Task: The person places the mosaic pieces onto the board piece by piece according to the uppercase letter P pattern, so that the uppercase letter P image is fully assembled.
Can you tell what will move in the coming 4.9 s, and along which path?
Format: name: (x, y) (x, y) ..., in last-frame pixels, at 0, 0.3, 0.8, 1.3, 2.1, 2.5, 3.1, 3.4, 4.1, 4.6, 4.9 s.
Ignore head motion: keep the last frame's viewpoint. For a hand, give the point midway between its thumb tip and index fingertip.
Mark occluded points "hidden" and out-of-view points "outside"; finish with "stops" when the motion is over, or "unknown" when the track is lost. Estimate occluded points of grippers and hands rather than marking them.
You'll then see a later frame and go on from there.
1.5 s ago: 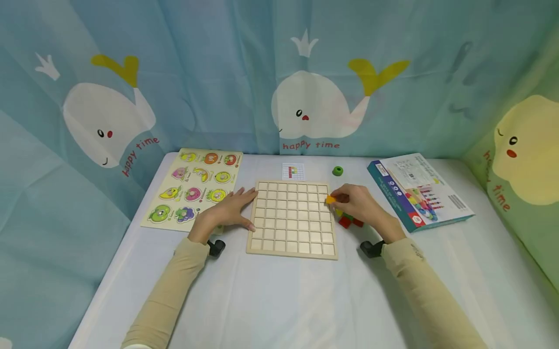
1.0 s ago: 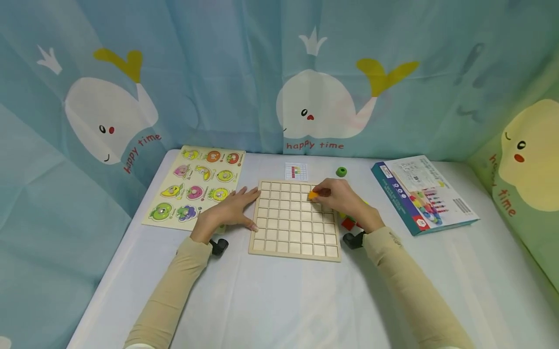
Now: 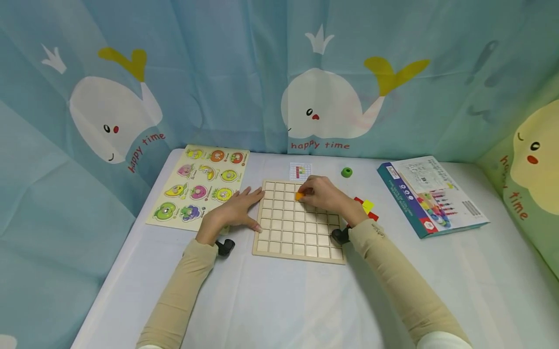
red square tile: hidden hidden hidden hidden (349, 205) (349, 205) (349, 205) (347, 204) (346, 203) (334, 200) (327, 197)
right hand: (310, 198) (310, 198) (326, 199) (343, 206) (364, 209) (368, 212) (363, 207) (359, 206) (358, 202) (346, 197) (339, 196)

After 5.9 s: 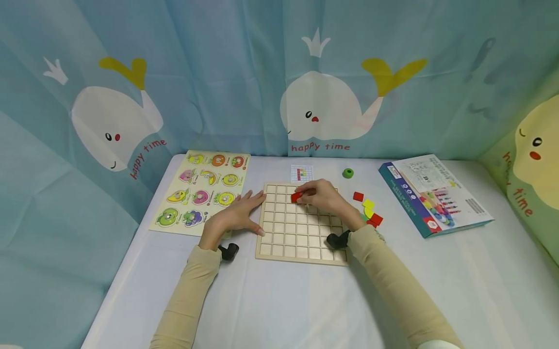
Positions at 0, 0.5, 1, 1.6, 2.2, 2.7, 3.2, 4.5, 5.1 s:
red square tile: (358, 196) (358, 196) (358, 196) (358, 196) (357, 196) (358, 195) (358, 196) (323, 198) (305, 202)
right hand: (308, 196) (303, 197) (309, 197) (337, 197) (369, 195) (369, 196) (369, 197) (336, 198) (318, 201)

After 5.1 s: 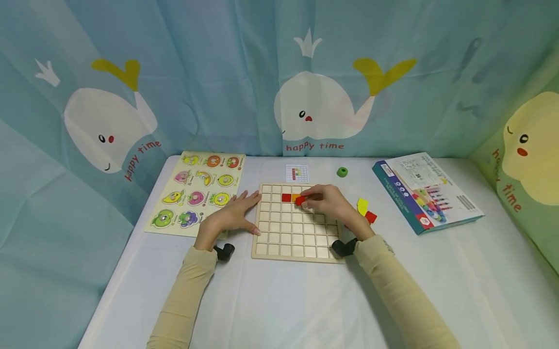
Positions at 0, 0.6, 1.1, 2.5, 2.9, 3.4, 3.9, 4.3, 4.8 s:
red square tile: (300, 201) (287, 205) stops
red square tile: (350, 225) (350, 225) (350, 225) (350, 225) (350, 225) (350, 224) (349, 225) (347, 224) (324, 218)
right hand: (313, 200) (299, 205) (297, 207) (337, 213) (351, 217) (361, 224) (360, 226) (356, 221) (336, 216)

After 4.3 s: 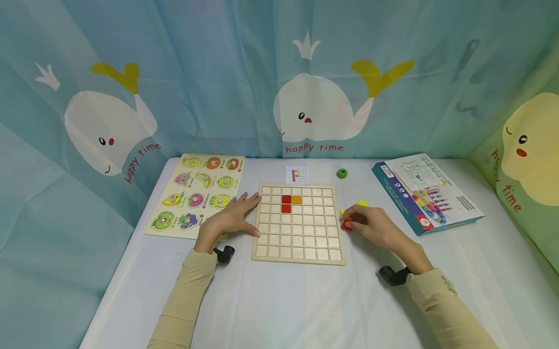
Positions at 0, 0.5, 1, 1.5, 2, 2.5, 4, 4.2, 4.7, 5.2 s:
red square tile: (347, 225) (324, 219) (304, 212) (291, 214) (286, 218) stops
right hand: (356, 222) (336, 217) (316, 212) (303, 215) (299, 219) (301, 219) (373, 200) (379, 203) (381, 213) (380, 217)

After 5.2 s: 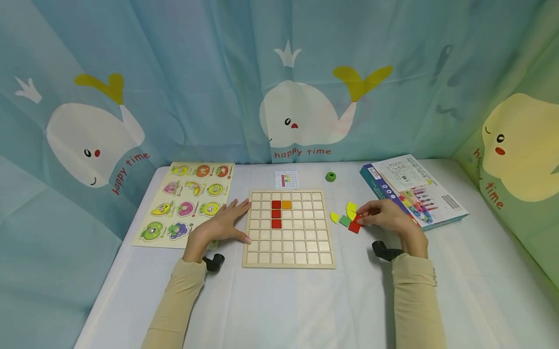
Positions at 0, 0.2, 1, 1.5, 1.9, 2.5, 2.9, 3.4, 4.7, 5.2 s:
red square tile: (359, 220) (360, 219) (352, 215) (328, 209) (306, 215) (285, 226) (277, 232) stops
right hand: (368, 218) (368, 219) (360, 208) (342, 207) (321, 214) (298, 226) (289, 232) (289, 235) (364, 226) (365, 230)

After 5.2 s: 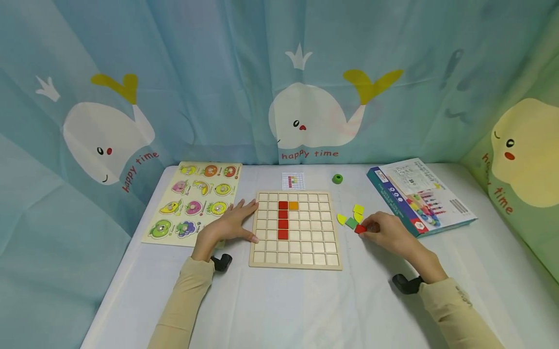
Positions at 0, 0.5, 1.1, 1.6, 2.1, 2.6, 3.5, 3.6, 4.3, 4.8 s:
red square tile: (360, 229) (358, 231) (333, 231) (307, 235) (290, 241) (283, 245) stops
right hand: (372, 232) (369, 235) (346, 234) (319, 238) (301, 244) (294, 247) (304, 234) (309, 228) (344, 213) (361, 218)

